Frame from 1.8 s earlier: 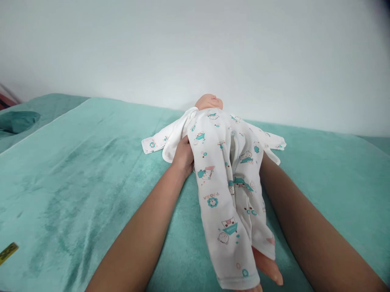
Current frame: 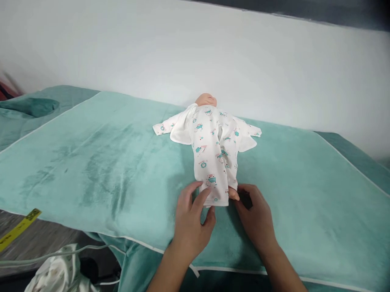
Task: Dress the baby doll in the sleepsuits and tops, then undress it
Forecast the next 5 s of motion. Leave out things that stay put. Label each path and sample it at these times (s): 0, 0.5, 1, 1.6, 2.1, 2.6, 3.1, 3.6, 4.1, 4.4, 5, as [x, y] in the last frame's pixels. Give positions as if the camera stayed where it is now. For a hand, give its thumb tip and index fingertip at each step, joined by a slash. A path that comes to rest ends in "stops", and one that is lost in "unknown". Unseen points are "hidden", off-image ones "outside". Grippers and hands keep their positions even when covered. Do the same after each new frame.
left hand: [207, 206]/[212, 190] [235, 197]/[235, 191] [232, 197]/[237, 189] [226, 196]/[232, 194] [224, 209]/[234, 208] [191, 162]/[194, 161] [192, 150]/[195, 146] [192, 149]/[193, 147] [190, 152]/[192, 151] [186, 155]/[187, 151] [180, 131]/[180, 133]
right hand: [234, 196]/[236, 190] [246, 200]/[245, 198] [242, 202]/[240, 200] [239, 202]/[237, 200] [246, 211]/[248, 211] [229, 120]/[227, 118] [211, 107]/[214, 109] [228, 160]/[227, 158] [233, 158]/[228, 163] [237, 152]/[233, 154] [243, 112]/[242, 117]

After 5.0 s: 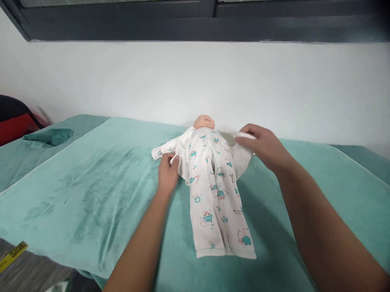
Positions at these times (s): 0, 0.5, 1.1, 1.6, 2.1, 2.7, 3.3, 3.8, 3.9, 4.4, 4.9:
white printed baby top: [186, 147] [206, 154] [207, 157] [207, 158] [206, 158] [206, 158] [206, 157] [207, 157] stops
left hand: [176, 158]/[176, 160] [195, 130]/[198, 137] [200, 124]/[201, 127] [202, 129]/[203, 128] [205, 127]/[203, 128] [199, 131]/[202, 127] [200, 132]/[199, 128] [200, 132]/[201, 133] [200, 132]/[201, 136] [203, 140]/[202, 142] [202, 135]/[201, 137]
right hand: [237, 140]/[238, 143] [206, 130]/[214, 136] [209, 123]/[210, 126] [206, 130]/[208, 130] [204, 133]/[203, 134] [203, 134]/[206, 130] [203, 132]/[205, 130] [209, 128]/[210, 130] [207, 129]/[211, 135] [211, 146]/[214, 147] [205, 136]/[207, 140]

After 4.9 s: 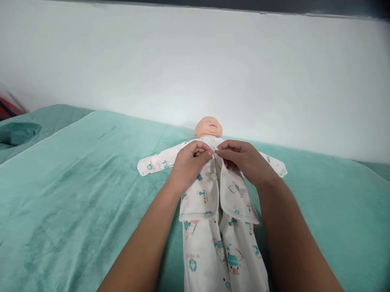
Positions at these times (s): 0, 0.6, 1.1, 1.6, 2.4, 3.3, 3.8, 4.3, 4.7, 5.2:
left hand: [214, 151]/[212, 153] [212, 151]/[210, 158] [214, 152]/[212, 157] [215, 153]/[213, 154] [210, 162]/[213, 153] [209, 157]/[209, 149] unknown
right hand: [217, 153]/[219, 157] [217, 153]/[219, 154] [217, 153]/[218, 154] [220, 150]/[221, 155] [213, 163]/[218, 153] [213, 155]/[216, 152] unknown

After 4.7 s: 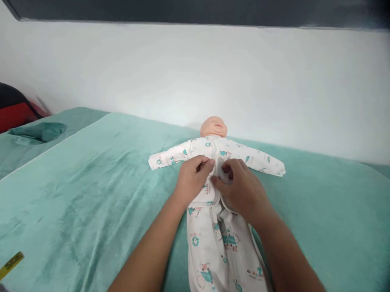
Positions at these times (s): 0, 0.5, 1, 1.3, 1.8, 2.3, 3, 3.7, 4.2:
white printed baby top: [216, 162] [220, 166] [221, 171] [222, 172] [223, 172] [225, 173] stops
left hand: [214, 161]/[210, 173] [218, 177]/[219, 177] [224, 175]/[221, 175] [224, 174]/[223, 174] [225, 174]/[224, 176] [226, 175]/[226, 175] [230, 176]/[228, 176] [231, 179]/[224, 177] [223, 175]/[219, 171]
right hand: [216, 177]/[224, 174] [224, 187]/[222, 175] [226, 182]/[229, 178] [230, 181]/[232, 182] [233, 183]/[233, 185] [236, 177]/[234, 178] [232, 177]/[232, 173] [224, 184]/[226, 174] [229, 181]/[229, 173]

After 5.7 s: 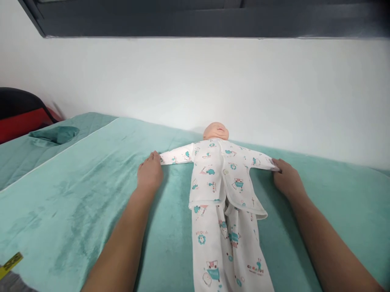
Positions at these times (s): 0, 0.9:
white printed baby pants: [227, 242] [224, 233]
white printed baby top: [221, 171] [225, 184]
left hand: [155, 166]/[158, 155] outside/[209, 274]
right hand: [275, 170]/[269, 160] outside

